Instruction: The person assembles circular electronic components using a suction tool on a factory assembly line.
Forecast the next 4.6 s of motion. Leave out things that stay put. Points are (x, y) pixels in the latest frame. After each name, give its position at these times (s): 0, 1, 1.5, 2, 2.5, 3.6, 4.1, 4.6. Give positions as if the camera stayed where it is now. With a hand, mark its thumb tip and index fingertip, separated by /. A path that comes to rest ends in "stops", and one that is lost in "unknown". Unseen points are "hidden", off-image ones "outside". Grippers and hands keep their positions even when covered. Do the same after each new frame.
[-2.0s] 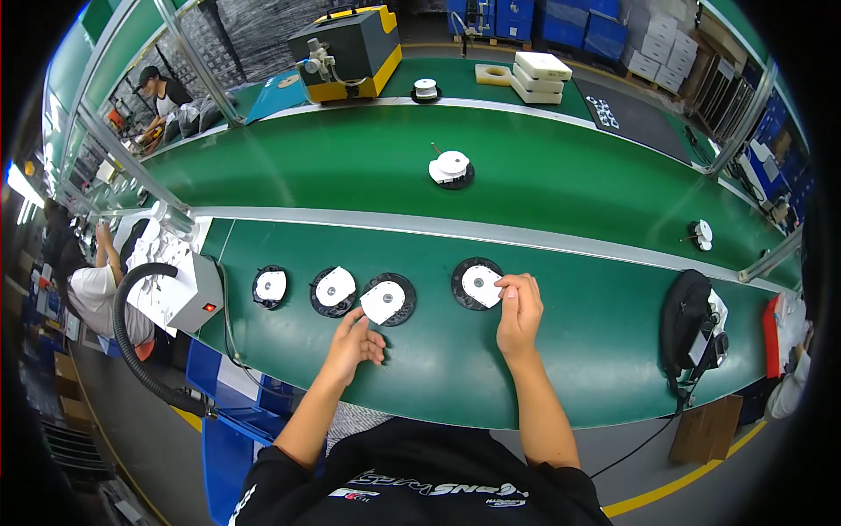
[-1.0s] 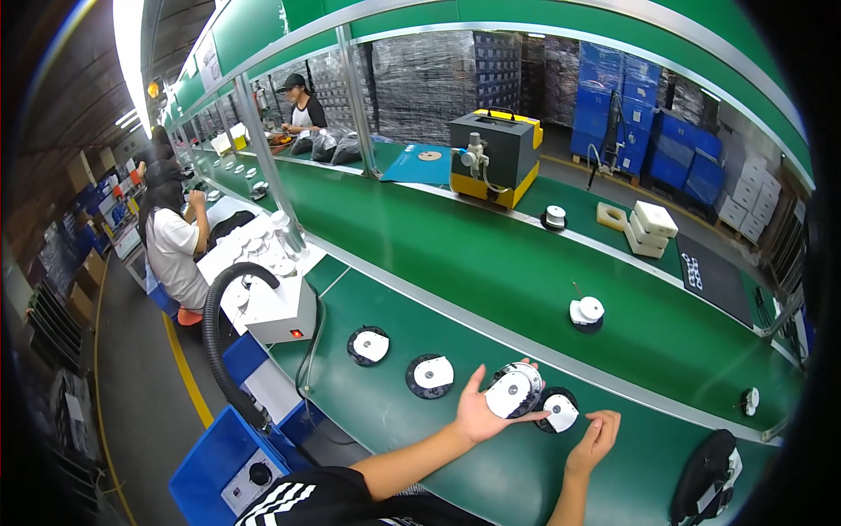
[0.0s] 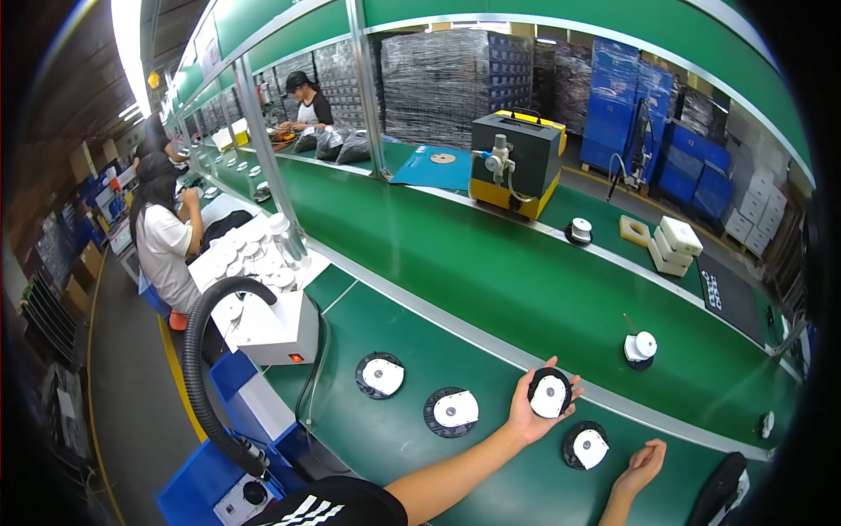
right hand: (662, 445)/(649, 447) (650, 443)/(635, 446) (650, 442)/(635, 446) (648, 442)/(633, 445) stops

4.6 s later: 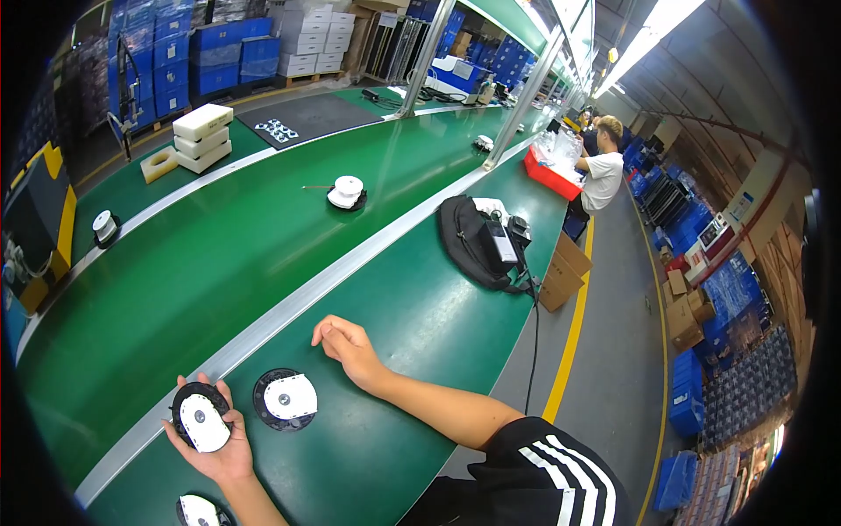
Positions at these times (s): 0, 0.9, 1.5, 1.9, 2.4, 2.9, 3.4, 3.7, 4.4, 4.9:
black round base with white plate: (201, 417) (209, 410) (207, 408) (205, 409) (205, 411) (201, 415) (203, 420) (199, 422) (210, 451) outside
left hand: (168, 419)/(175, 379) (183, 406)/(199, 376) (181, 404)/(195, 373) (179, 405)/(193, 371) (180, 411)/(194, 374) (171, 421)/(190, 380) (168, 426)/(194, 382) (163, 428)/(193, 384) (170, 454)/(173, 416) outside
right hand: (322, 326)/(317, 343) (346, 300)/(342, 317) (336, 311)/(330, 326) (336, 312)/(329, 326) (351, 301)/(346, 317) (339, 315)/(336, 334) (338, 316)/(334, 336) unknown

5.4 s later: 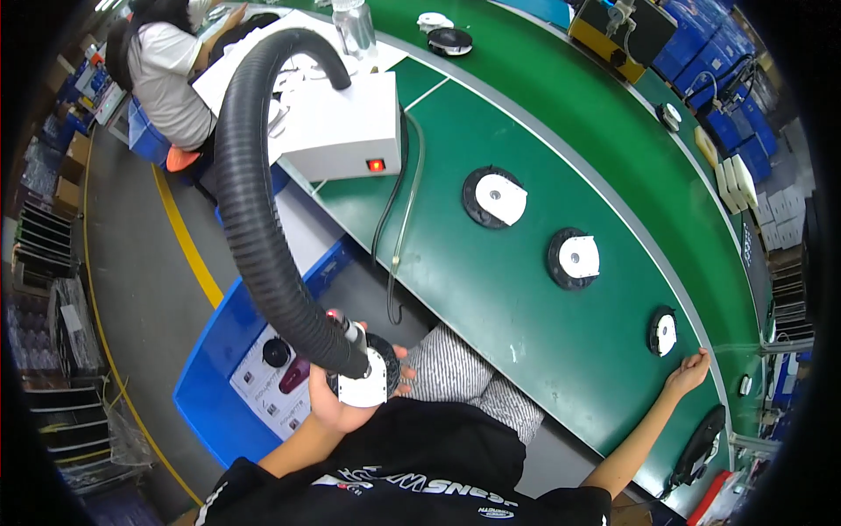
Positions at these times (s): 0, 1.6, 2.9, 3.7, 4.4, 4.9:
black round base with white plate: (364, 371) (362, 369) (509, 281) stops
black round base with white plate: (449, 39) (449, 39) (449, 39) (544, 99) (704, 280) (626, 347)
black round base with white plate: (449, 46) (449, 46) (449, 46) (541, 107) (634, 266) (634, 266)
left hand: (322, 346)/(363, 324) (308, 341)/(361, 322) (656, 232)/(643, 201) (550, 117)/(540, 65) (692, 270)/(686, 225) (596, 283)/(635, 290)
right hand: (706, 354)/(699, 350) (699, 341)/(689, 339) stops

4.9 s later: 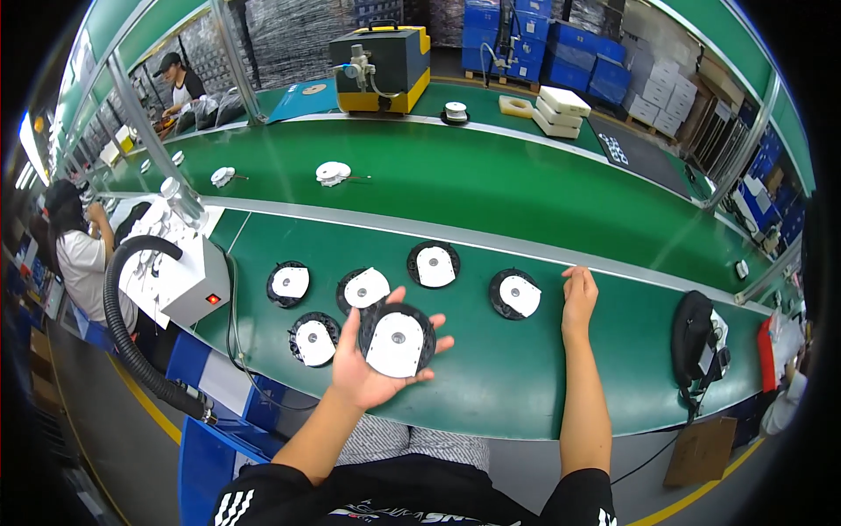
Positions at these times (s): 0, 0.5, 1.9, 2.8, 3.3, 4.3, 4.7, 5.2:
black round base with white plate: (398, 341) (400, 382) (306, 447) (257, 417) (257, 428) (242, 477) (239, 470) (244, 468)
white motor housing with red wire: (334, 172) (334, 172) (356, 353) (311, 435) (276, 418) (233, 436) (231, 433) (226, 433)
left hand: (355, 307)/(403, 289) (371, 355)/(409, 349) (262, 434)/(279, 414) (204, 414)/(222, 382) (208, 421)/(228, 394) (202, 476)/(214, 454) (199, 469)/(211, 445) (204, 468)/(214, 445)
right hand: (578, 268)/(566, 278) (368, 196)/(361, 181) (432, 318)/(403, 295) (365, 395)/(343, 388) (315, 382)/(297, 385) (244, 409)/(231, 427) (248, 409)/(235, 431) (242, 407)/(222, 434)

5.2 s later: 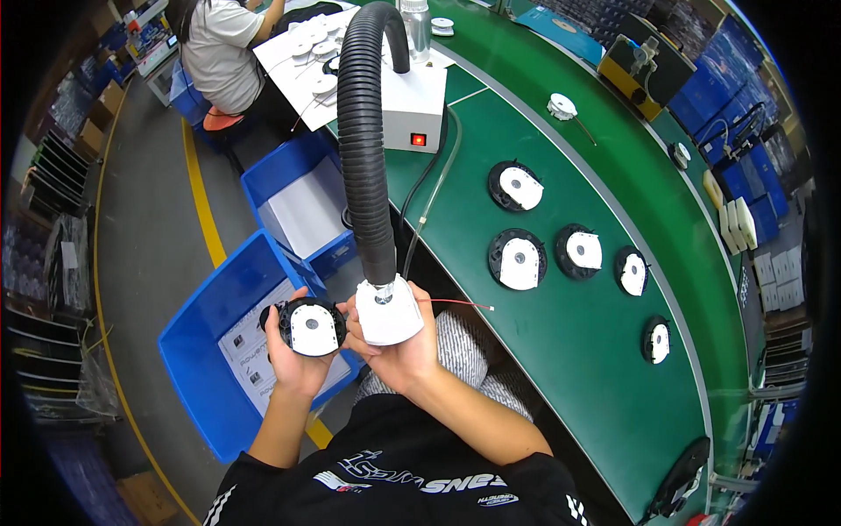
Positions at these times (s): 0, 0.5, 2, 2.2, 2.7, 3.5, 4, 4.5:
black round base with white plate: (313, 326) (325, 320) (515, 376) (550, 392) (534, 389) (509, 387) (512, 371) (605, 255)
white motor housing with red wire: (388, 309) (400, 317) (572, 396) (578, 406) (545, 407) (534, 399) (542, 380) (617, 251)
left hand: (270, 308)/(305, 290) (286, 302)/(321, 283) (416, 320)/(489, 295) (464, 353)/(545, 319) (478, 388)/(520, 318) (488, 417)/(524, 333) (496, 370)/(521, 324) (584, 207)/(619, 231)
right hand: (406, 279)/(356, 297) (427, 290)/(381, 293) (614, 369)/(594, 353) (623, 379)/(604, 360) (526, 428)/(554, 382) (513, 417)/(534, 380) (522, 391)/(547, 326) (636, 360)/(647, 337)

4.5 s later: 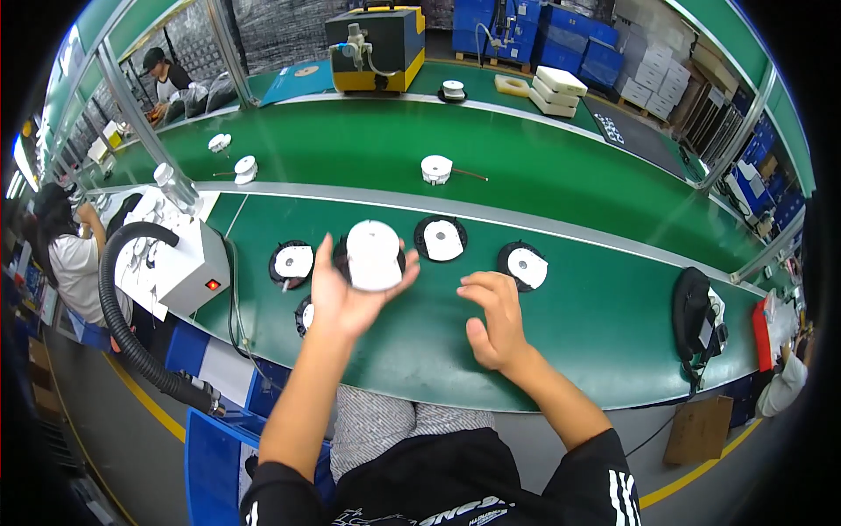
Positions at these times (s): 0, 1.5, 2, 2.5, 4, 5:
black round base with white plate: (307, 316) (307, 316) (307, 316) (307, 316) (312, 327) (245, 424)
black round base with white plate: (369, 262) (487, 193) stops
white motor housing with red wire: (373, 251) (490, 186) stops
white motor housing with red wire: (436, 168) (483, 183) (513, 187) (529, 193) (501, 316) (472, 349)
left hand: (331, 239)/(378, 227) (419, 373)/(420, 369) (420, 369)/(419, 366) (420, 369)/(418, 367) (299, 322)/(304, 321) (223, 420)/(239, 386)
right hand: (467, 321)/(465, 292) (506, 183)/(471, 174) (508, 192)/(502, 178) (520, 190)/(520, 180) (524, 282)/(496, 286) (493, 303)/(471, 309)

